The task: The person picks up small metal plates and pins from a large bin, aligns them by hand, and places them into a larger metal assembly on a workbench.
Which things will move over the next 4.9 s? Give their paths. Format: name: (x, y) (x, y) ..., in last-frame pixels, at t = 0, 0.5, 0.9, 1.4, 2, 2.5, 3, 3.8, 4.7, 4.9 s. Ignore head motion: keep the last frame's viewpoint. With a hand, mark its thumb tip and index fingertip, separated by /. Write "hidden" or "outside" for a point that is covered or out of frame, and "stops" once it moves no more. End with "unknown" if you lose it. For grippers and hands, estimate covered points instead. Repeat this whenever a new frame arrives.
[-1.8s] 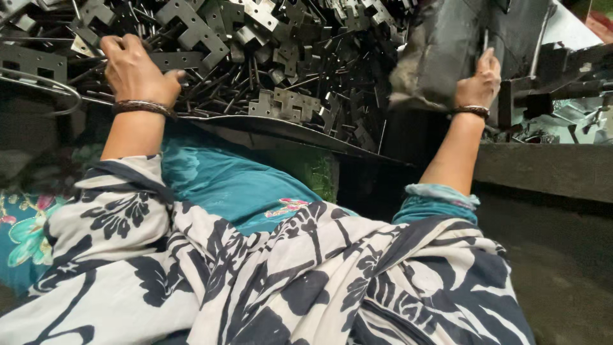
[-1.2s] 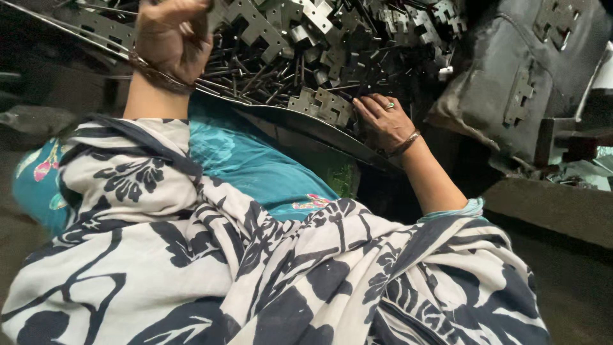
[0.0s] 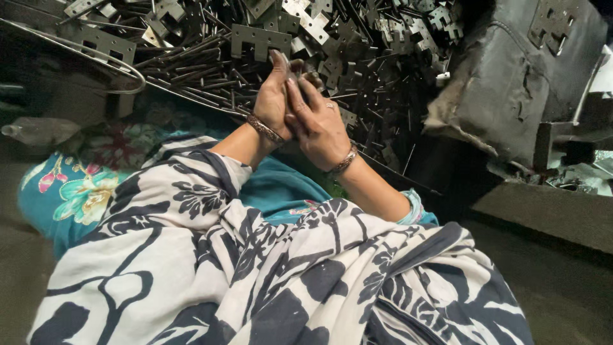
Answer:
notched steel hinge plate: (285, 73) (549, 63) (515, 86) (515, 86) (515, 86) hidden hidden hidden hidden hidden
notched steel hinge plate: (297, 79) (549, 63) (515, 86) (515, 86) (515, 86) hidden hidden hidden hidden hidden
notched steel hinge plate: (261, 42) (261, 42) (274, 54) (224, 15) (266, 70) (260, 71) (404, 61) (521, 88) hidden hidden
notched steel hinge plate: hidden hidden hidden hidden (347, 90) (330, 57) (403, 61) (521, 88) hidden hidden
notched steel hinge plate: hidden hidden hidden hidden hidden hidden hidden hidden (242, 45) (331, 59)
notched steel hinge plate: hidden hidden hidden hidden hidden hidden hidden (328, 108) (418, 59) (397, 71)
left hand: (273, 51)/(305, 64) (246, 53)/(222, 27) (256, 58)/(236, 14) (245, 41)/(241, 22) (257, 76)/(262, 71) (262, 51)/(281, 44) (283, 61)/(265, 35) unknown
right hand: (299, 114)/(298, 76) (522, 85)/(554, 66) (465, 76)/(491, 51) (383, 66)/(377, 62) (365, 100)/(361, 78) (338, 87)/(351, 63) (411, 90)/(420, 63) (328, 130)/(325, 96) (406, 88)/(431, 55) (391, 99)/(412, 68)

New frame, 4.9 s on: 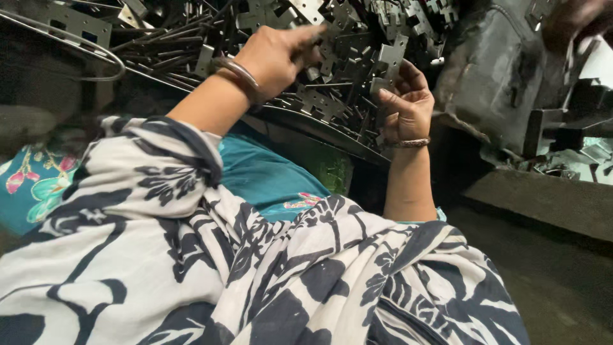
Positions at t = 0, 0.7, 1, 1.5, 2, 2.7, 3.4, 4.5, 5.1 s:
notched steel hinge plate: (321, 50) (292, 74) (342, 88) (514, 69) (510, 83) hidden hidden hidden hidden
notched steel hinge plate: (389, 63) (359, 64) (351, 76) (514, 69) (510, 83) hidden hidden hidden hidden
notched steel hinge plate: hidden hidden hidden hidden outside outside (540, 25) (513, 74) (513, 74)
notched steel hinge plate: hidden hidden hidden hidden outside (396, 40) (540, 25) (513, 74) (513, 74)
notched steel hinge plate: hidden hidden hidden hidden hidden hidden hidden outside (293, 34)
notched steel hinge plate: hidden hidden hidden hidden hidden hidden hidden (316, 43) (299, 18)
left hand: (302, 51)/(312, 36) (302, 47)/(314, 45) (328, 85)/(319, 72) (268, 77)/(253, 70) outside outside (284, 25)/(263, 5) (216, 7)/outside (288, 19)/(296, 20)
right hand: (382, 91)/(403, 59) (363, 85)/(375, 57) (366, 95)/(363, 64) (519, 68)/(539, 54) (304, 29)/outside (420, 22)/(416, 11) (518, 54)/(554, 31) (320, 38)/(333, 3) (311, 51)/(315, 4)

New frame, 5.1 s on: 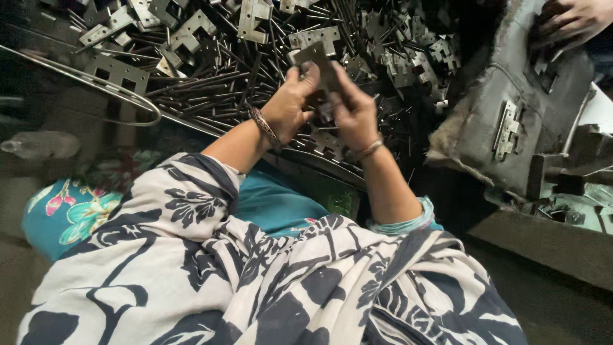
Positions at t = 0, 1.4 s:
left hand: (309, 70)/(315, 70) (253, 93)/(238, 60)
right hand: (327, 96)/(333, 59) (358, 83)/(351, 71)

